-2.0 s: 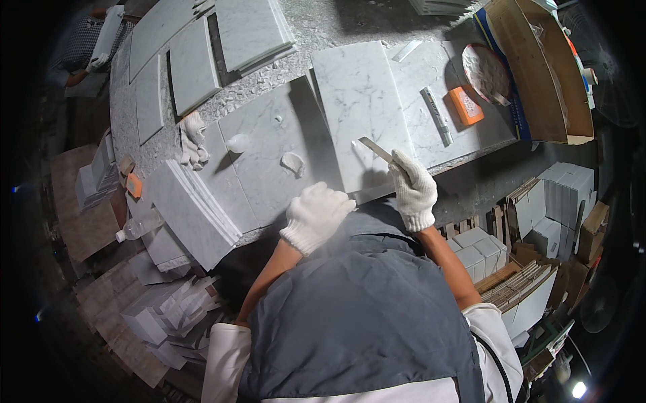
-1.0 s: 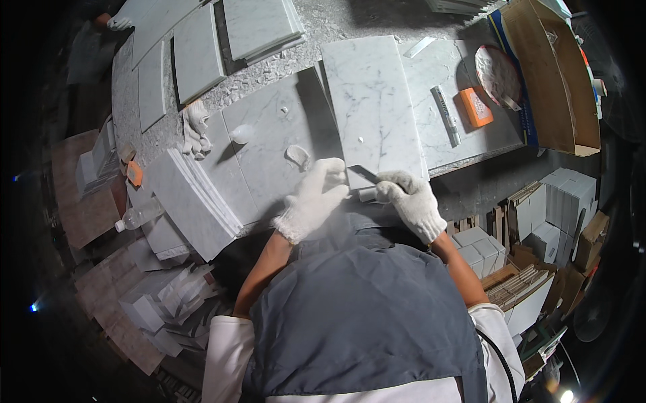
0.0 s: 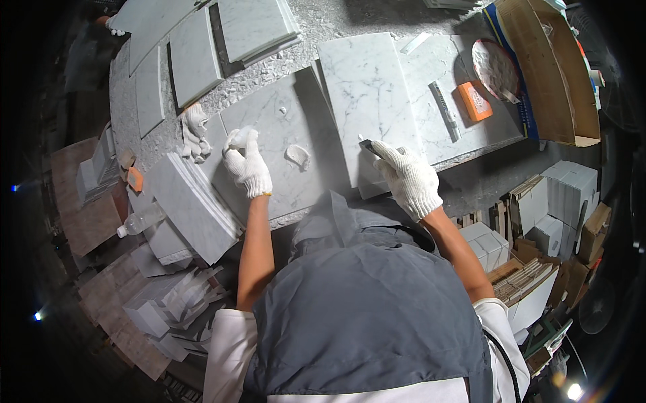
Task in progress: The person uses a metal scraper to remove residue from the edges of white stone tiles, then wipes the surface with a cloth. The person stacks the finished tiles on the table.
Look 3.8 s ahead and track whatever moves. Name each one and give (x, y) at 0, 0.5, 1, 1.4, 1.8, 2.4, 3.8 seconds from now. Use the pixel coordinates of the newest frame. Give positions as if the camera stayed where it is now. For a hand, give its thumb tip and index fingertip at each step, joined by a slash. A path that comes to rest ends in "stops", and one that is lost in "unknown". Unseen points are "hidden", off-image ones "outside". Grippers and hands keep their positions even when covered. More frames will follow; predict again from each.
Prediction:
small translucent glue bottle: (242, 138) (265, 154) (291, 155) (306, 156) (332, 150) (338, 147) (340, 146)
left hand: (252, 132)/(237, 133) (279, 149)/(259, 140) (303, 155)/(282, 139) (314, 159)/(298, 141) (325, 162)/(321, 137) (328, 155)/(328, 138) (328, 154)/(330, 136)
right hand: (379, 167)/(374, 146) (376, 156)/(369, 136) (378, 162)/(366, 136) (389, 169)/(379, 148) (391, 169)/(389, 146) (388, 169)/(387, 147) unknown

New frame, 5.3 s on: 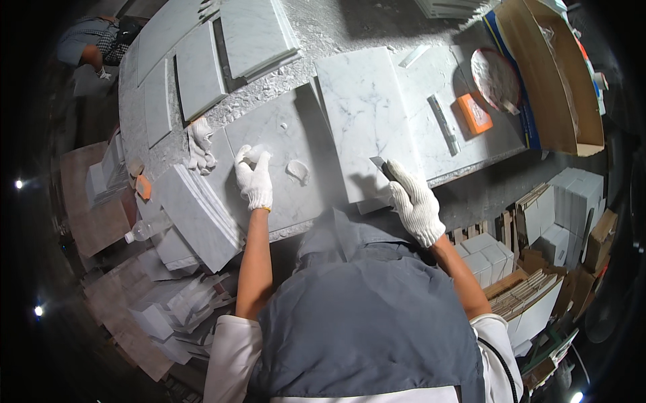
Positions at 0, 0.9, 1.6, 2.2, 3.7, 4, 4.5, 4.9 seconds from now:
flat metal scraper blade: (382, 165) (345, 177) (388, 171) (395, 164) (389, 170) (390, 168) stops
small powder spatula: (510, 107) hidden hidden (383, 166) (396, 152) (389, 159) (387, 162) (413, 159)
left hand: (266, 152)/(248, 147) (342, 178)/(347, 179) (383, 190)/(386, 192) (387, 184)/(387, 192) (388, 186)/(389, 191) (388, 185)/(388, 192) (387, 186)/(387, 192) (388, 182)/(384, 180)
right hand: (392, 185)/(390, 163) (474, 130)/(482, 115) (476, 144)/(472, 137) (400, 179)/(396, 159) (404, 177)/(401, 159) (401, 179)/(396, 162) (408, 179)/(401, 164) (419, 181)/(419, 162)

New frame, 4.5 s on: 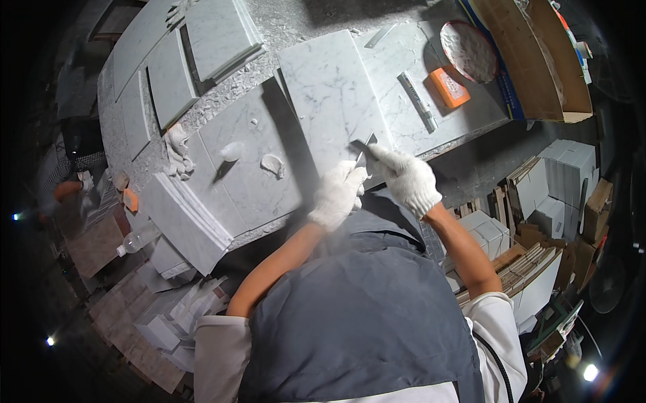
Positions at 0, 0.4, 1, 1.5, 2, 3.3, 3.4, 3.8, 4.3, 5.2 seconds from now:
flat metal scraper blade: (364, 153) (369, 154) (375, 156) (362, 155) (385, 147) (365, 144) (357, 142) (340, 135) (337, 133) (325, 133)
small powder spatula: (360, 146) (387, 140) (399, 141) (478, 77) stops
left hand: (363, 171)/(364, 176) (362, 166)/(357, 164) (354, 171)/(352, 170) (347, 176)/(342, 166) (371, 170)/(380, 168) (295, 139)/(300, 113) (308, 143)/(296, 119) (333, 178)/(306, 154) stops
right hand: (383, 161)/(375, 147) (395, 162)/(394, 143) (407, 161)/(407, 143) (484, 78)/(488, 74) (405, 159)/(399, 143) (373, 168)/(376, 143) (364, 167)/(365, 136) (350, 164)/(344, 133) (349, 163)/(340, 132) (341, 159)/(337, 138)

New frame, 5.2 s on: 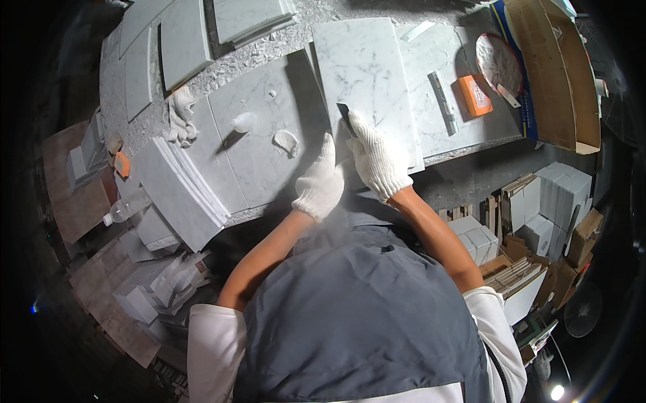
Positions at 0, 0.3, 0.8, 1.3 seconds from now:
flat metal scraper blade: (346, 117) (355, 120) (432, 122) (442, 124)
left hand: (343, 165)/(323, 135) (346, 163)/(324, 134) (366, 175)/(361, 141) (397, 184)/(398, 153)
right hand: (359, 146)/(357, 124) (363, 145)/(354, 121) (433, 143)/(439, 123) (436, 146)/(443, 126)

